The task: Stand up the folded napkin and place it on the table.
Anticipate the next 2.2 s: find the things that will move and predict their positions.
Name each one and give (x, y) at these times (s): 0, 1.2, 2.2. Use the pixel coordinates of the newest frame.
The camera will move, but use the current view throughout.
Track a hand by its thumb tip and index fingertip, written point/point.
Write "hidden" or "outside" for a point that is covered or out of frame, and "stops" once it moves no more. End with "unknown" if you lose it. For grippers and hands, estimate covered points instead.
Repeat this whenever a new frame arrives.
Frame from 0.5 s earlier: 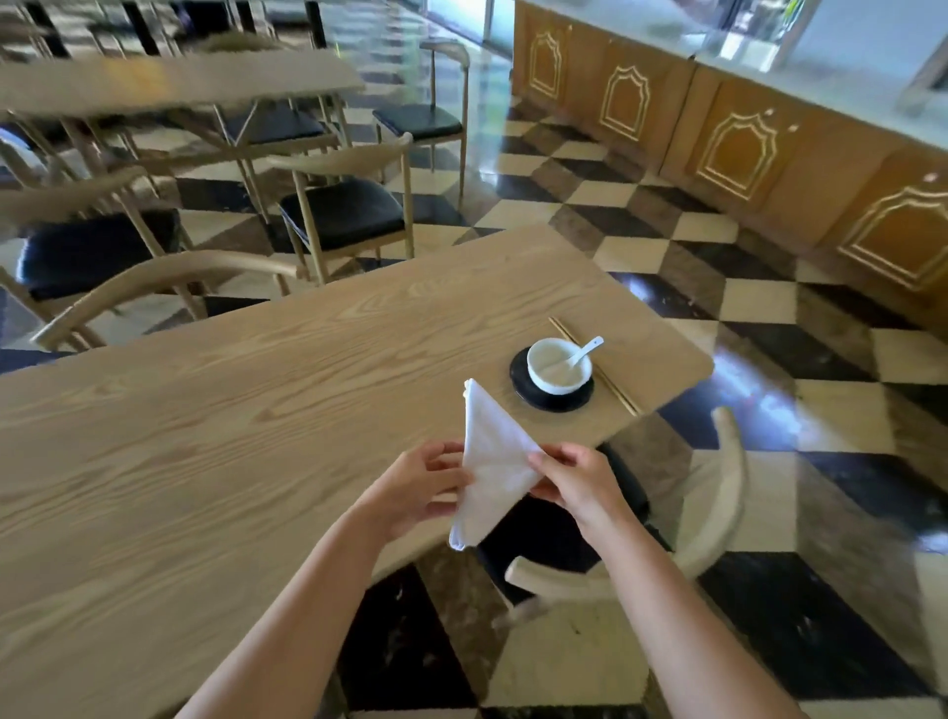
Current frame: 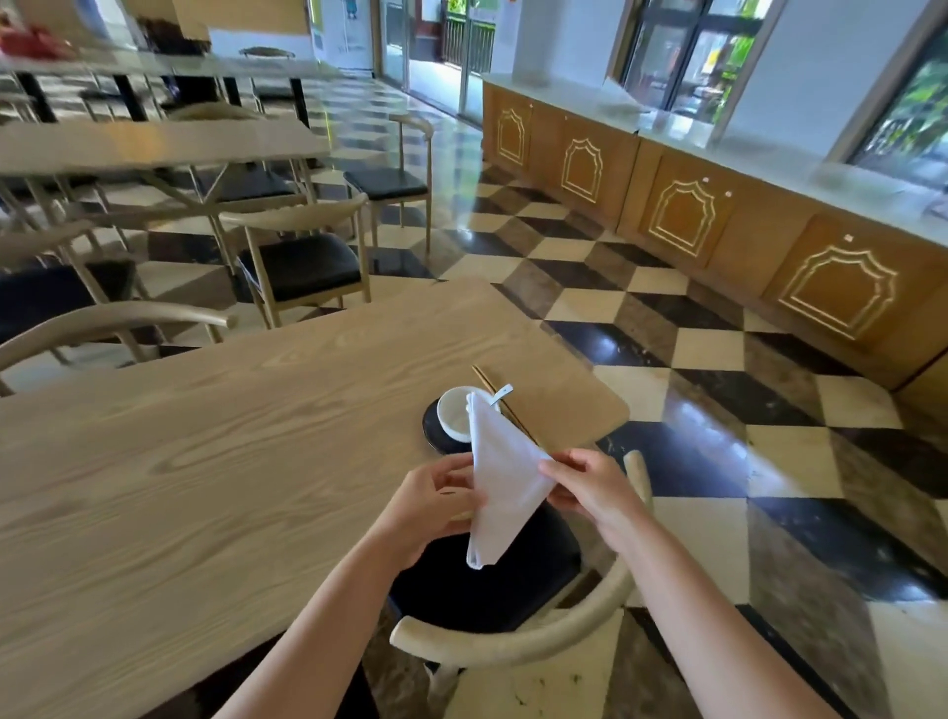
white folded napkin: (502, 477) (561, 399) (560, 397)
left hand: (485, 502)/(499, 462) (565, 412)/(559, 405) (583, 421)/(547, 380)
right hand: (538, 462)/(538, 464) (576, 391)/(574, 383) (575, 416)/(561, 381)

